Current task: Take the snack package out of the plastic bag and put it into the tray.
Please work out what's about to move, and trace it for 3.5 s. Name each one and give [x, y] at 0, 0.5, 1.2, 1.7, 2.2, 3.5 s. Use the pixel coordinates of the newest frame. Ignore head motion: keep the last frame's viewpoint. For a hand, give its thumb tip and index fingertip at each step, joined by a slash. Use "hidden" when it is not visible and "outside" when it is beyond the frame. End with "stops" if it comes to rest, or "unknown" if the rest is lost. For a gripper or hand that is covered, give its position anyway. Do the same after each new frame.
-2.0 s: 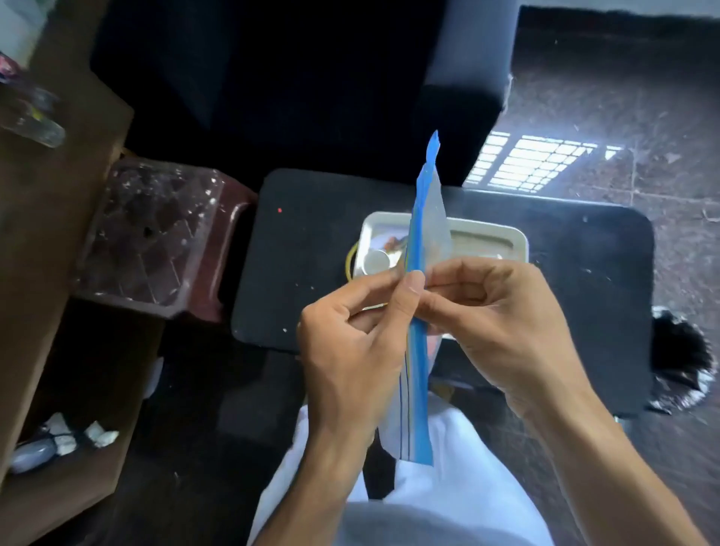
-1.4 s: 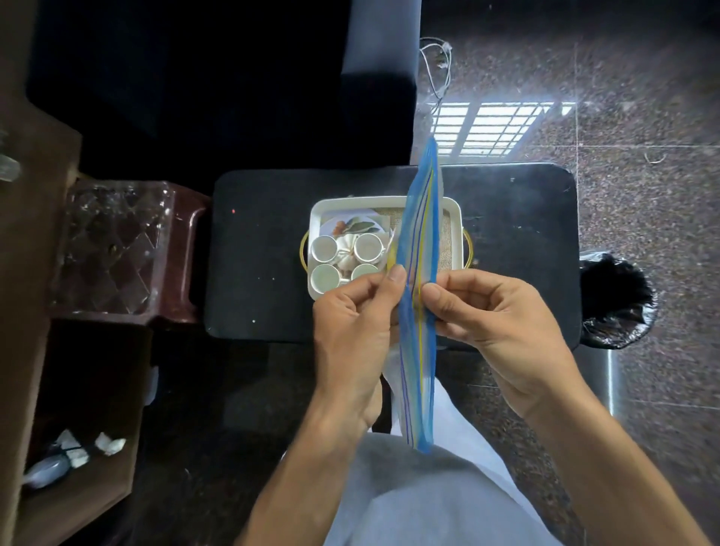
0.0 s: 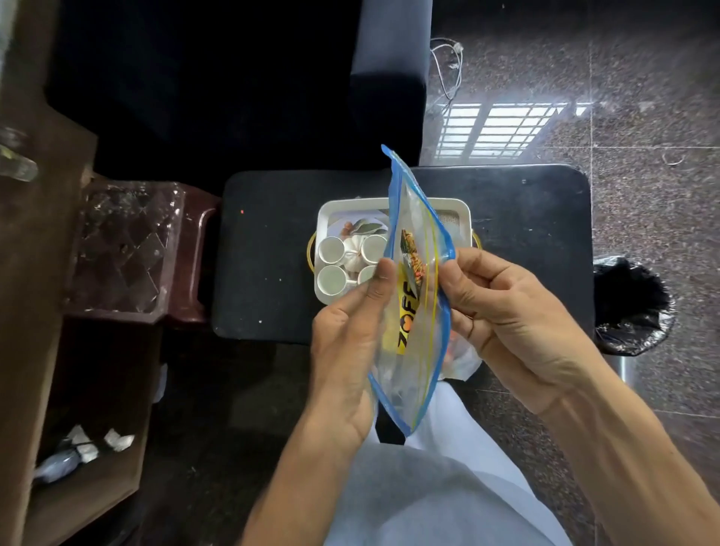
clear zip bag with blue seal: [414, 293] [426, 316] [352, 316] [467, 337] [605, 343] [453, 333]
yellow Zoff soya chunks packet: [405, 310] [403, 318] [414, 308] [420, 303] [511, 371] [579, 227]
green snack packet: [397, 238] [386, 245] [371, 255] hidden hidden [453, 295]
maroon Mixture snack packet: [426, 305] [441, 322] [357, 334] [471, 377] hidden [488, 328]
left hand: [396, 268]/[415, 270] [331, 279]/[365, 267] [302, 261]/[352, 265] [382, 299]/[426, 292] [516, 323]/[530, 297] [374, 323]/[406, 308]
right hand: [444, 267]/[425, 264] [549, 299]/[521, 285] [380, 289]/[393, 309] [416, 298]/[405, 280] [527, 340]/[516, 354] [608, 215]/[618, 215]

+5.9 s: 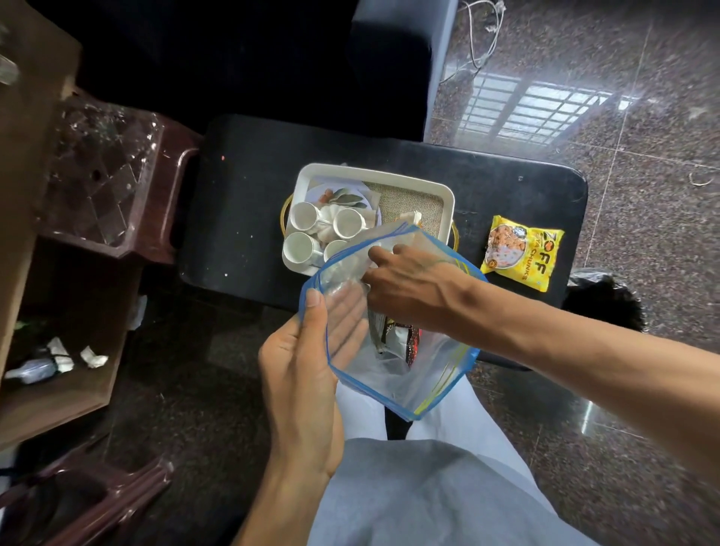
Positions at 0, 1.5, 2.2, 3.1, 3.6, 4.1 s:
clear zip bag with blue seal: [388, 326] [402, 308] [397, 320] [378, 341] [393, 344] [410, 322]
maroon Mixture snack packet: [409, 341] [425, 299] [413, 295] [371, 362] [475, 296] [592, 222]
left hand: [313, 294]/[350, 286] [323, 298]/[352, 290] [328, 313]/[361, 301] [301, 333]/[338, 317] [300, 312]/[337, 302] [339, 311]/[369, 301]
right hand: [377, 304]/[377, 309] [510, 226]/[505, 237] [412, 336]/[396, 340] [371, 333]/[362, 332] unknown

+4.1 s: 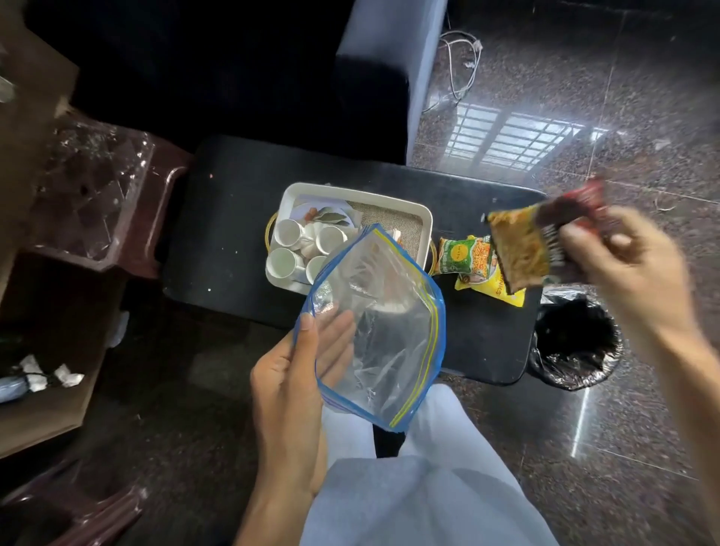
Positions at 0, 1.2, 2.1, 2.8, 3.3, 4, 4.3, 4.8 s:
clear zip bag with blue seal: [375, 329] [397, 353] [357, 301] [291, 341] [397, 376] [700, 352] [672, 342] [622, 334]
maroon Mixture snack packet: [548, 239] [464, 284] stops
left hand: [306, 317]/[337, 309] [317, 338]/[342, 326] [319, 336]/[304, 302] [324, 340]/[339, 316] [391, 340]/[404, 338] [588, 349]/[598, 335] [613, 345]/[598, 315] [594, 337]/[590, 321]
right hand: [581, 226]/[582, 216] [485, 270]/[492, 255] [395, 305]/[399, 296] [318, 351]/[323, 331] [388, 383]/[413, 348] [620, 370]/[647, 352] [626, 363]/[635, 364] [586, 350]/[604, 355]

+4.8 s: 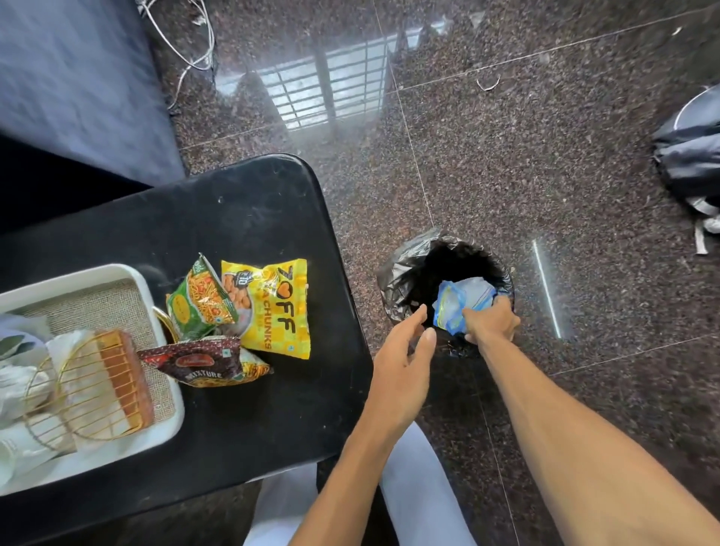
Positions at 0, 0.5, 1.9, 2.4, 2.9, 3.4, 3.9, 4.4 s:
clear zip bag with blue seal: [464, 304] [437, 292] stops
maroon Mixture snack packet: [205, 361] [205, 361] [102, 414] outside outside outside outside outside
left hand: [428, 331]/[422, 302] [403, 342]/[401, 316] [52, 443]/[34, 364] outside outside outside outside [132, 289]/[140, 253]
right hand: [465, 311]/[488, 303] [456, 319]/[471, 312] [87, 412]/[104, 400] outside outside outside outside [190, 335]/[238, 315]

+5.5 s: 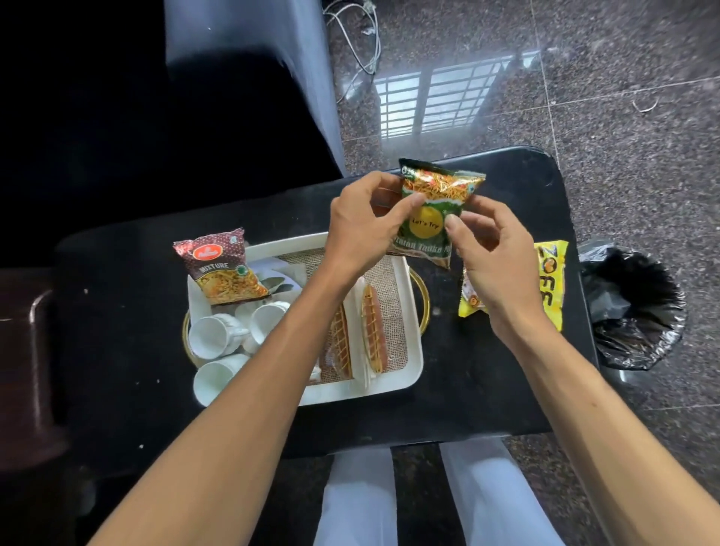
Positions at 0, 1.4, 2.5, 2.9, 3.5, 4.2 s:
yellow Zoff soya chunks packet: [529, 284] [529, 284] [517, 268] [445, 203] [357, 224] [354, 236]
green snack packet: [432, 214] [291, 246] [284, 243] stops
left hand: [417, 193]/[406, 191] [255, 244]/[256, 234] [505, 243]/[497, 227] [410, 205]/[394, 191] [333, 239]/[317, 228] [328, 247]/[313, 232]
right hand: [452, 216]/[462, 199] [329, 230]/[342, 215] [507, 284]/[517, 291] [457, 221]/[470, 211] [376, 232]/[385, 220] [381, 230]/[399, 217]

